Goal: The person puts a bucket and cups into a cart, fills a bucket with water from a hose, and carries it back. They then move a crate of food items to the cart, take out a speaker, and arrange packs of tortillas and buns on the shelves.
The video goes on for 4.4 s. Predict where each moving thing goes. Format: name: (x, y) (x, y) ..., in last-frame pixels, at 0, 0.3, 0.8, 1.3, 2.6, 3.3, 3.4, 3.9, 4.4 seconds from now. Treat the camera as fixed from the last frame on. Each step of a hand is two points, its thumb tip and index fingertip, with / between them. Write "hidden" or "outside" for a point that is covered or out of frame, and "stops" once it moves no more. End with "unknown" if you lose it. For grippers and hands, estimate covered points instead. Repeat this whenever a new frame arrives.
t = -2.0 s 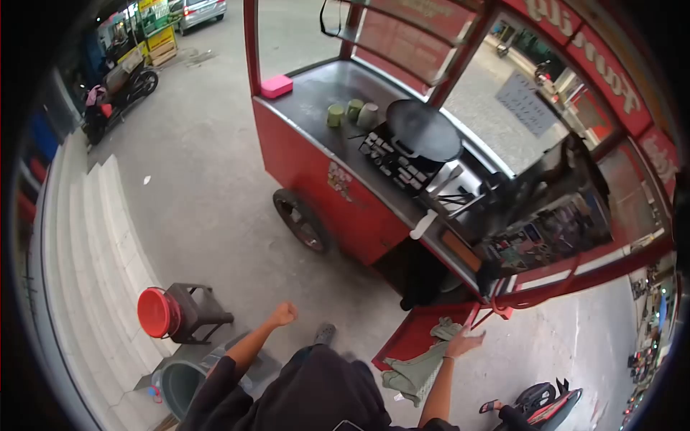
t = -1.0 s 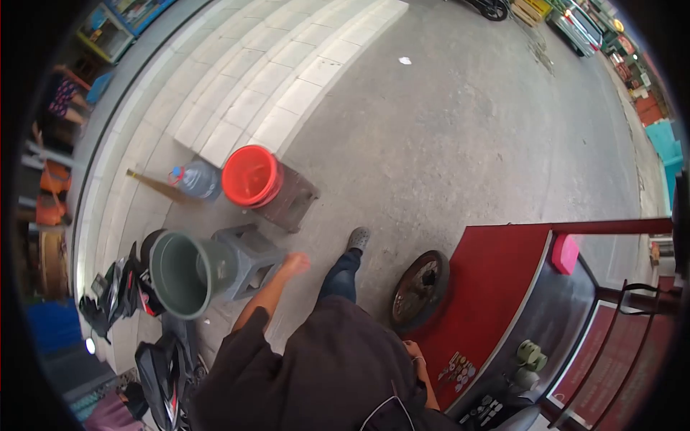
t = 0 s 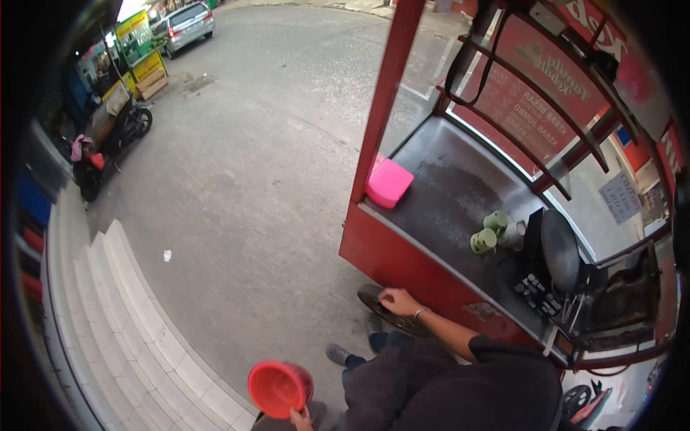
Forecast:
red plastic bucket with basket insert: (280, 389) (328, 305) (398, 259) (456, 187) (458, 165) stops
left hand: (291, 404)/(289, 402) (309, 328)/(306, 325) (361, 261)/(355, 257) (438, 180)/(424, 192) (387, 405)/(384, 408) (535, 345)/(542, 331) (530, 349)/(540, 333) (429, 400)/(418, 401) (467, 369)/(460, 368)
right hand: (387, 299)/(386, 297) (388, 206)/(404, 174) (449, 193)/(440, 180) (498, 221)/(507, 207) (470, 385)/(468, 385) (526, 377)/(524, 376) (532, 369)/(530, 368) (553, 344)/(550, 341) (515, 366)/(512, 367)

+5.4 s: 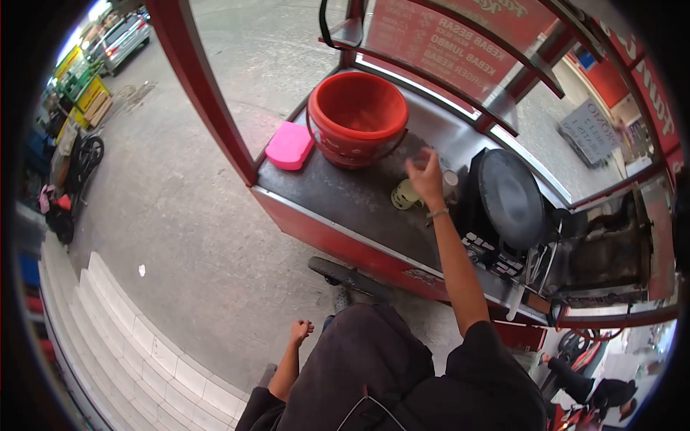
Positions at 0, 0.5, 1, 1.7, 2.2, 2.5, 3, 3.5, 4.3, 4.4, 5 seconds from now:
light green mug: (405, 195) (393, 217) (394, 215) (398, 351) (469, 337) (471, 303) (459, 303) (459, 302) (470, 294) (470, 293) (517, 245)
light green mug: (417, 175) (417, 175) (427, 169) (447, 363) (467, 339) (481, 308) (481, 292) (519, 246) stops
left hand: (307, 320)/(310, 322) (325, 283)/(325, 284) (403, 225)/(397, 198) (413, 347)/(404, 347) (476, 344)/(474, 332) (476, 311)/(477, 300) (462, 310)/(462, 299) (461, 310)/(464, 298) (470, 300)/(474, 290) (471, 298)/(474, 287) (468, 316)/(472, 307)
right hand: (405, 162)/(418, 152) (401, 224)/(398, 208) (420, 176)/(421, 160) (451, 360)/(454, 354) (472, 338)/(474, 331) (483, 311)/(486, 301) (480, 296)/(488, 288) (514, 246)/(522, 241) (472, 301)/(475, 286) (469, 303)/(471, 288) (511, 246)/(521, 244)

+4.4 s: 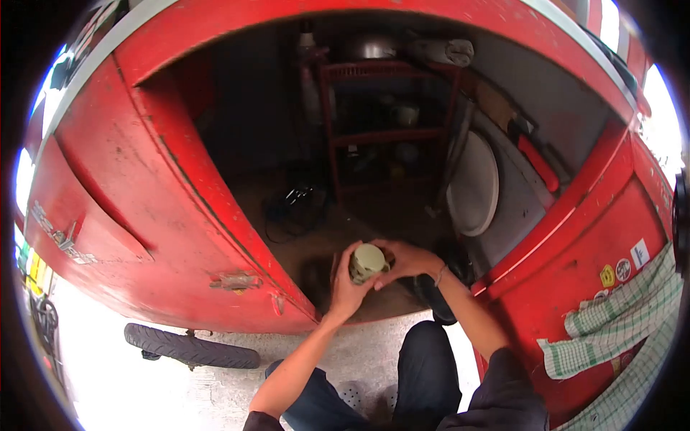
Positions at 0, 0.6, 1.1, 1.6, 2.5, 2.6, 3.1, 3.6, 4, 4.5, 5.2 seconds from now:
light green mug: (367, 263) (400, 108) (392, 120) (392, 120) (392, 120) (392, 120) hidden hidden hidden hidden hidden
pair of black shoes: (442, 293) (442, 293) (431, 281) (439, 304) (406, 321) (397, 320) (397, 320) (397, 320) (397, 320) (397, 320) hidden
left hand: (378, 272)/(360, 242) (405, 319)/(398, 291) (388, 320)/(383, 299) (389, 326)/(381, 308) (381, 324)/(382, 309) (379, 321)/(384, 303) (260, 313)/(221, 272) (247, 348)/(202, 289) unknown
right hand: (380, 286)/(365, 251) (391, 117)/(410, 104) (431, 270)/(448, 260) (443, 283)/(448, 265) (415, 331)/(414, 328) (406, 324)/(401, 326) (280, 231)/(284, 226) (352, 298)/(359, 294) unknown

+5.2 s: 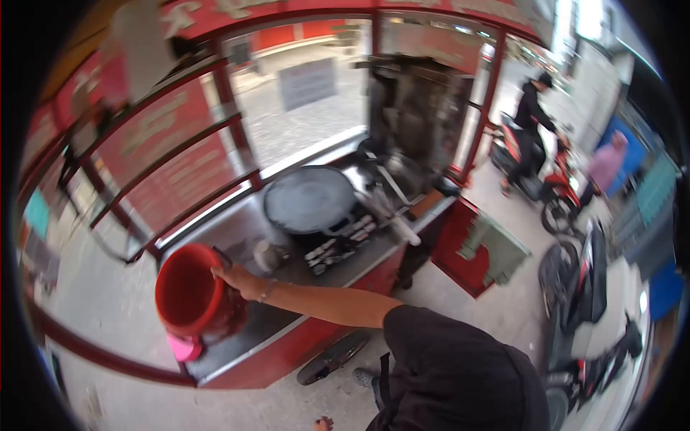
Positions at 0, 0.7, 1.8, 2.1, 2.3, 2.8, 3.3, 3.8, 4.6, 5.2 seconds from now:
red plastic bucket with basket insert: (198, 293) (460, 334) (527, 320) (564, 269) (546, 232) (507, 239) (526, 187) (536, 169) (568, 160) (585, 167)
large gray-green bucket: hidden (562, 414) (577, 375) (597, 297) (598, 256) (579, 183) (578, 160) (580, 149) (605, 158) (622, 166)
left hand: (328, 410)/(328, 409) (442, 327)/(451, 325) (530, 294)/(528, 288) (559, 243)/(557, 241) (543, 220)/(540, 218) (513, 229)/(507, 224) (529, 173)/(526, 169) (540, 159)/(536, 156) (571, 154)/(572, 153) (590, 163)/(589, 163)
right hand: (213, 271)/(216, 277) (498, 349)/(495, 349) (528, 413)/(528, 414) (566, 348)/(566, 349) (576, 302)/(576, 302) (572, 221)/(571, 222) (576, 194)/(575, 195) (578, 174)/(577, 176) (599, 176)/(599, 177) (616, 179)/(615, 181)

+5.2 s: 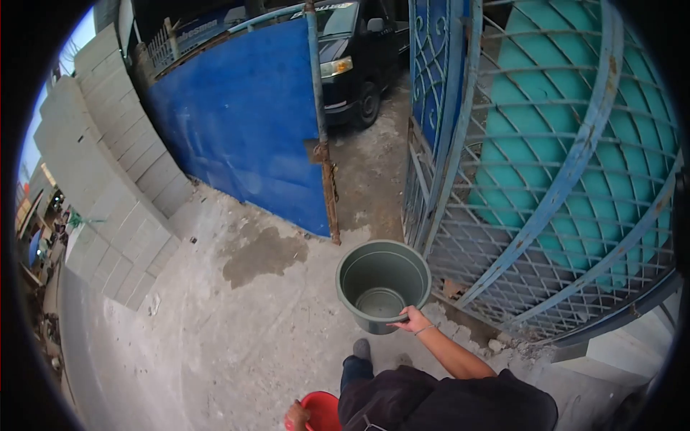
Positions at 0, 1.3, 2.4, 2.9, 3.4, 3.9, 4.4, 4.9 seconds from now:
red plastic bucket with basket insert: (316, 414) (355, 143) (371, 113) (448, 114) (531, 146) (547, 166) (563, 193) (570, 196)
large gray-green bucket: (383, 283) (391, 125) (446, 131) (474, 162) (515, 184) (525, 216) (518, 212) (525, 208)
left hand: (307, 405)/(300, 399) (353, 130)/(352, 125) (366, 102)/(366, 100) (445, 104)/(448, 103) (526, 132)/(528, 132) (545, 154)/(546, 156) (560, 177)/(560, 178) (571, 180)/(568, 183)
right hand: (401, 312)/(395, 310) (401, 126)/(403, 127) (431, 120)/(429, 125) (465, 147)/(463, 152) (506, 169)/(505, 172) (517, 202)/(516, 204) (516, 200)/(511, 203) (528, 191)/(528, 197)

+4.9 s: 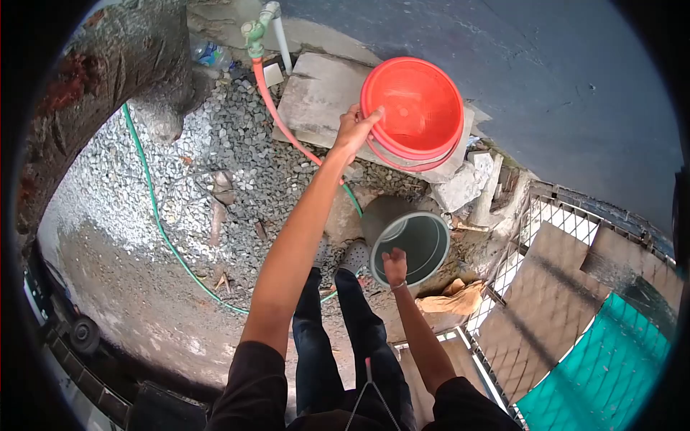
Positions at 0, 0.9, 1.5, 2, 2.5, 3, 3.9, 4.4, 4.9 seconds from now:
large gray-green bucket: (408, 244) (408, 244) (408, 244) (408, 254) (381, 225) (376, 231) stops
short orange hose: (282, 127) (282, 127) (260, 154) (282, 173) (284, 195) (380, 243) (362, 186) (340, 155) (301, 141)
long green hose: (189, 269) (194, 268) (198, 260) (196, 251) (195, 265) (218, 291) (224, 286) stops
left hand: (381, 107)/(373, 109) (322, 190)/(323, 182) (317, 198)/(311, 198) (300, 217)/(305, 227) (305, 237)/(305, 251) (359, 237)/(348, 252) (361, 202)/(358, 211) (285, 45)/(269, 55) (287, 51)/(272, 59)
right hand: (382, 254)/(392, 249) (342, 217)/(343, 214) (324, 222)/(329, 211) (410, 271)/(418, 269) (344, 257)/(346, 239) (369, 304)/(368, 308) (374, 238)/(371, 233) (366, 238)/(373, 233) (359, 222)/(368, 213)

